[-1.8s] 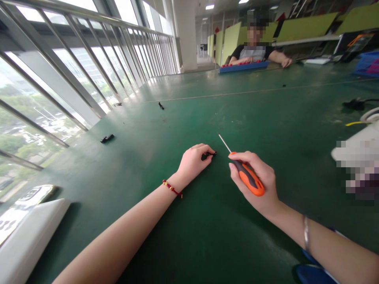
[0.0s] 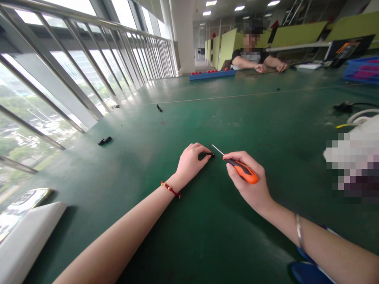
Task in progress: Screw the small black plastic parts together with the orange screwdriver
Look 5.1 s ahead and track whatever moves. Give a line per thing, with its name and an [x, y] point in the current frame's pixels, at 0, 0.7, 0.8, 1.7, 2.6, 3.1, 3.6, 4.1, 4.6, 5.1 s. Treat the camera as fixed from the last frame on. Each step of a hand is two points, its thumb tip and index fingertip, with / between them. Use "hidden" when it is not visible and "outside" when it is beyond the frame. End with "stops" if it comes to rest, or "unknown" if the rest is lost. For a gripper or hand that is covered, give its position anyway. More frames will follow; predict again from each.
small black plastic part: [206, 155] [206, 153] [206, 153] [206, 154] [212, 155] [223, 160] stops
left hand: [210, 155]/[211, 155] [209, 155]/[211, 154] [208, 155]/[210, 155] [208, 155]/[210, 155] [211, 157]/[213, 157] [222, 162]/[223, 162] stops

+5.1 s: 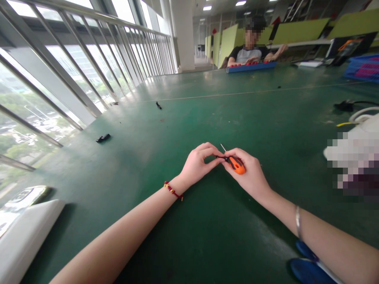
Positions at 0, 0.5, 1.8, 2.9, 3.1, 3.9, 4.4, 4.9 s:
orange and gray screwdriver: [233, 162] [233, 161] [235, 160] [237, 161] [236, 164] [233, 169] stops
small black plastic part: [223, 158] [224, 156] [221, 154] [205, 150] stops
left hand: [224, 160]/[224, 158] [224, 160]/[225, 157] [223, 157]/[224, 156] [207, 152]/[206, 152] stops
right hand: [225, 163]/[225, 160] [225, 162]/[225, 159] [225, 161]/[226, 158] [228, 160]/[226, 159] [226, 163]/[225, 164] [223, 169]/[221, 170] stops

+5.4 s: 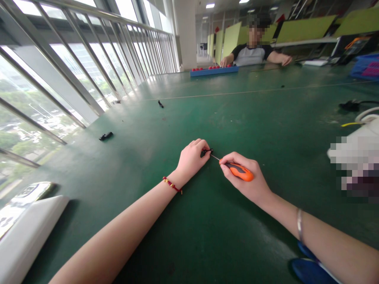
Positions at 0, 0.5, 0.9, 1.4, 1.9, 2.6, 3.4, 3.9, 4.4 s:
orange and gray screwdriver: [235, 169] [234, 168] [238, 167] [242, 166] [243, 164] [241, 166] [241, 166] [243, 163] [243, 160]
right hand: [223, 168]/[222, 169] [223, 168]/[222, 169] [227, 165]/[226, 168] [230, 162]/[229, 166] [230, 161]/[231, 158] [228, 163]/[230, 160] [229, 162]/[230, 161] [232, 162]/[234, 155] [233, 163]/[241, 147]

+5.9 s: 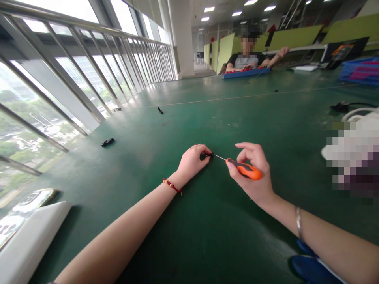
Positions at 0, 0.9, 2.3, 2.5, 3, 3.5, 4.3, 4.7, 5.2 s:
orange and gray screwdriver: [240, 167] [240, 168] [238, 158] [240, 168] [239, 168] [238, 162] [241, 167] stops
right hand: [228, 164]/[234, 151] [226, 164]/[228, 160] [230, 163]/[235, 150] [228, 164]/[229, 159] [227, 164]/[229, 162] [229, 163]/[231, 155] [229, 163]/[231, 158] [228, 164]/[230, 161] [230, 163]/[230, 165]

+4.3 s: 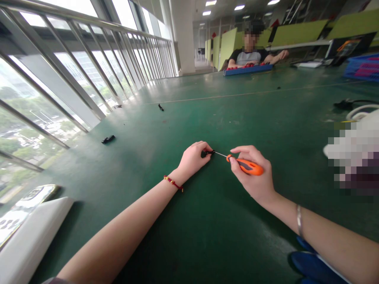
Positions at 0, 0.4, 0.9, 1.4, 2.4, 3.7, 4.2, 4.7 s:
right hand: [231, 160]/[232, 156] [230, 161]/[231, 159] [232, 160]/[231, 162] [232, 160]/[232, 162] [230, 162]/[229, 164] stops

